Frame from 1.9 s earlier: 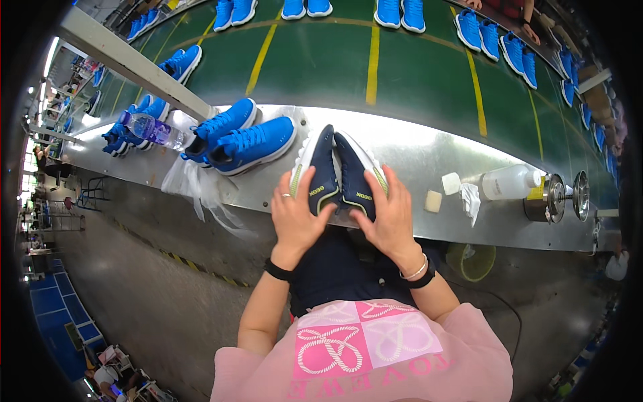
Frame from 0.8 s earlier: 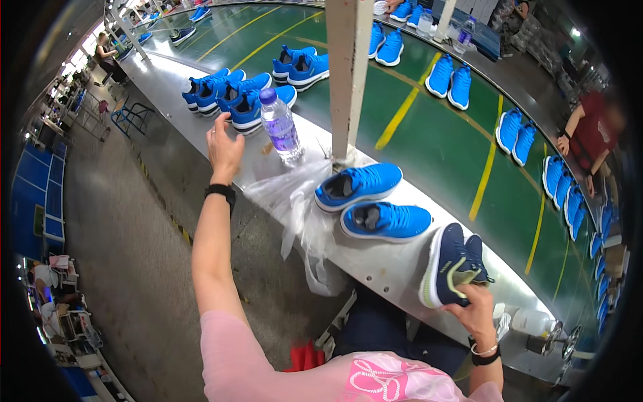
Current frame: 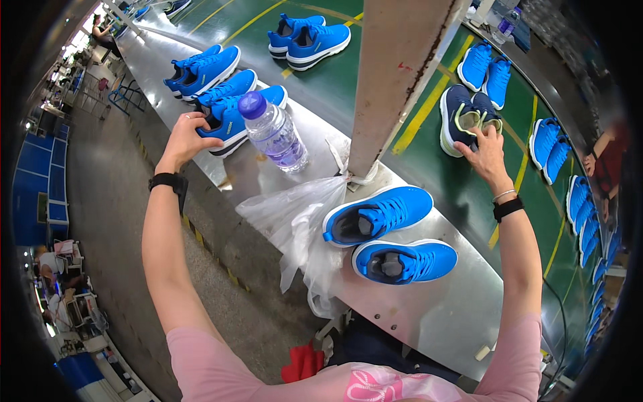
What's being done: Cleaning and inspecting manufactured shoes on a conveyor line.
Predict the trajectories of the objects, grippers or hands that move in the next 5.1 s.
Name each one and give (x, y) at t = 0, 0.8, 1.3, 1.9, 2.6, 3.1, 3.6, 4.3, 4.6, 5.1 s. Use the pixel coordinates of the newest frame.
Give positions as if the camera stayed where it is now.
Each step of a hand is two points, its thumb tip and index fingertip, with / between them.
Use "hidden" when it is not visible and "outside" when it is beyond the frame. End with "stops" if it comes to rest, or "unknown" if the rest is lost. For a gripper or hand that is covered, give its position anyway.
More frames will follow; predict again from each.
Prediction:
navy sneaker with green trim: (457, 119) (409, 76) stops
navy sneaker with green trim: (485, 115) (474, 119) (474, 119) (474, 119) (474, 119) (474, 119) (474, 119) (441, 91) (500, 127) (530, 302)
pair of blue sneakers: (204, 71) (204, 71) (204, 71) (203, 77) (186, 94) stops
left hand: (218, 147)/(206, 133) (176, 183)/(178, 182) (174, 102)/(167, 98) (191, 92)/(181, 83) (154, 110)/(152, 102) (285, 273)/(302, 275) (349, 302)/(372, 304) (416, 109)/(429, 96) (495, 139)/(492, 122) (531, 305)/(537, 294)
right hand: (459, 148)/(470, 131) (457, 250)/(456, 261) (452, 271)/(455, 278) (449, 275)/(455, 280) (447, 270)/(452, 276) (538, 293)/(527, 291) unknown

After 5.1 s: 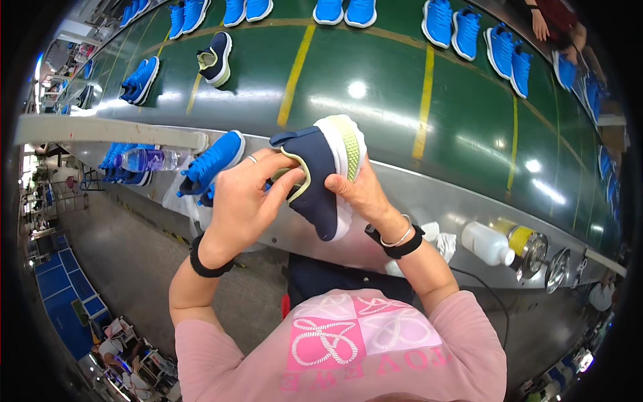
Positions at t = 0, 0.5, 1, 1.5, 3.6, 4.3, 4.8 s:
navy sneaker with green trim: (321, 173) (347, 281) (334, 286) (337, 279) (338, 274) (341, 245) (330, 206)
white cleaning cloth: (445, 244) (445, 244) (443, 240) (405, 246) (379, 268) (455, 236) (455, 236)
left hand: (296, 177)/(296, 163) (336, 302)/(331, 278) (327, 286)/(323, 271) (333, 276)/(326, 267) (332, 274)/(322, 264) (321, 273)/(328, 265) (323, 252)/(322, 239)
right hand: (326, 180)/(340, 123) (358, 288)/(345, 228) (437, 248)/(445, 240) (410, 251)/(409, 245) (383, 258)/(371, 255) (422, 249)/(421, 242) (366, 245)/(362, 242)

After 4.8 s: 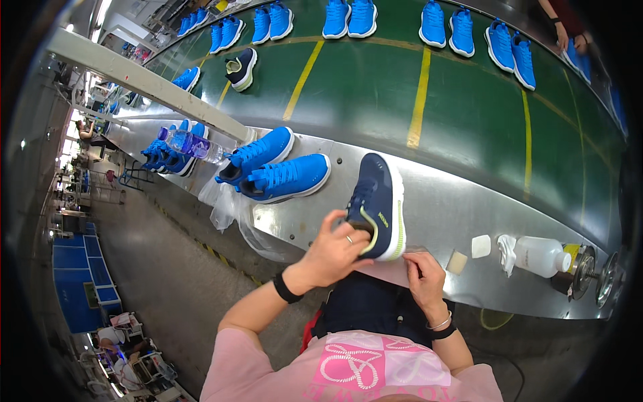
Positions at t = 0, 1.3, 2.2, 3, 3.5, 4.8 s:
navy sneaker with green trim: (379, 206) (247, 90) stops
pair of blue sneakers: (272, 22) (266, 15) (277, 17) (279, 129) (310, 210) (315, 199)
blue sneaker with white sole: (337, 18) (337, 18) (353, 23) (420, 120) (435, 181) (438, 225)
blue sneaker with white sole: (363, 17) (363, 17) (363, 51) (417, 173) (399, 216) (387, 219)
left hand: (365, 261)/(366, 244) (267, 26)/(251, 22) (285, 31)/(284, 19) (299, 180)/(293, 128) (340, 200)/(325, 171) (369, 238)/(380, 229)
right hand: (412, 261)/(408, 256) (373, 64)/(365, 55) (384, 32)/(384, 31) (451, 165)/(462, 159) (429, 226)/(440, 225) (445, 248)/(436, 233)

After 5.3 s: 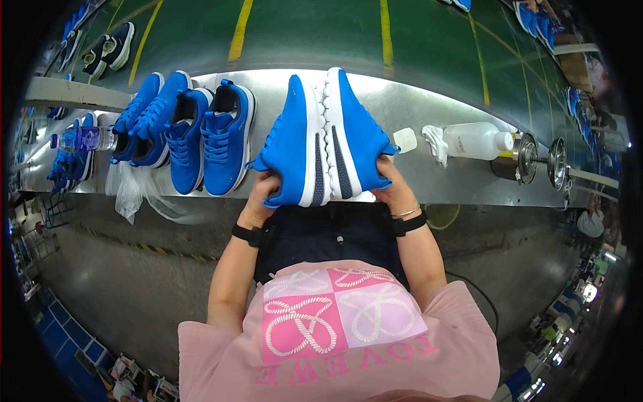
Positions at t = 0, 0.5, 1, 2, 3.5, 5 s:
blue sneaker with white sole: (354, 136) (361, 135) (364, 135) (344, 130) (352, 127) (332, 122)
blue sneaker with white sole: (295, 144) (286, 151) (283, 149) (292, 138) (290, 139) (288, 129)
left hand: (290, 188)/(290, 182) (268, 179)/(272, 158) (278, 182)/(252, 137) (263, 144)/(265, 129) (254, 130)/(266, 121) (263, 147)/(264, 121)
right hand: (366, 159)/(354, 146) (382, 150)/(368, 133) (367, 176)/(382, 133) (364, 139)/(370, 118) (390, 117)/(377, 104) (361, 123)/(343, 110)

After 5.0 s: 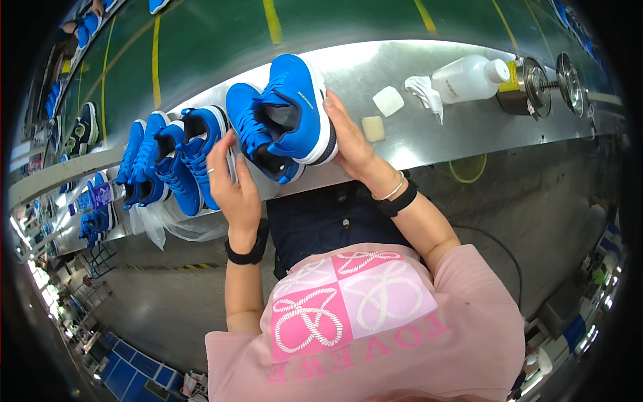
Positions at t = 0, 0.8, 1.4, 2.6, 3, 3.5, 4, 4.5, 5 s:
blue sneaker with white sole: (299, 109) (335, 113) (332, 120) (303, 112) (304, 107) (308, 107) (306, 108) stops
white cleaning cloth: (424, 95) (413, 84) (453, 113) (495, 75) (499, 110) (499, 103) (492, 64) (386, 150) (357, 146)
translucent white plastic bottle: (468, 78) (468, 78) (468, 78) (471, 82) (479, 59) (466, 68) (470, 78) (466, 92) (466, 92)
left hand: (240, 156)/(230, 133) (346, 168)/(333, 152) (349, 172)/(335, 154) (327, 150)/(309, 137) (332, 150)/(311, 133) (337, 150)/(317, 137) stops
right hand: (328, 100)/(315, 91) (409, 89)/(413, 77) (452, 100)/(456, 90) (469, 71)/(497, 61) (520, 86)/(514, 80) (514, 76)/(514, 74) (496, 64)/(498, 58) (381, 131)/(383, 123) (356, 146)/(360, 139)

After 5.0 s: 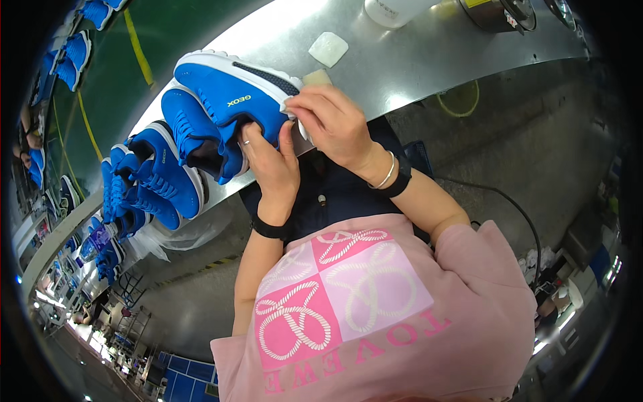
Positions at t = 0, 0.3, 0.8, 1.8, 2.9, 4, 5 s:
pair of blue sneakers: (165, 176) (165, 176) (165, 176) (165, 176) (165, 176) (165, 176) (170, 157)
blue sneaker with white sole: (234, 94) (234, 93) (238, 95) (240, 97) (227, 81) (108, 51) (96, 74)
blue sneaker with white sole: (197, 133) (197, 133) (197, 133) (197, 133) (193, 128) (91, 81) (79, 110)
white cleaning cloth: (294, 116) (294, 113) (303, 118) (302, 123) (368, 50) stops
left hand: (287, 124)/(258, 117) (287, 121)/(258, 115) (289, 123)/(260, 117) (287, 123)/(261, 121) (272, 169)/(250, 126) (114, 91)/(100, 84) (158, 152)/(154, 137)
right hand: (298, 114)/(298, 106) (297, 108)/(297, 103) (302, 108)/(303, 104) (302, 113)/(303, 110) (288, 112)/(266, 81) (288, 124)/(275, 120) (283, 124)/(271, 120)

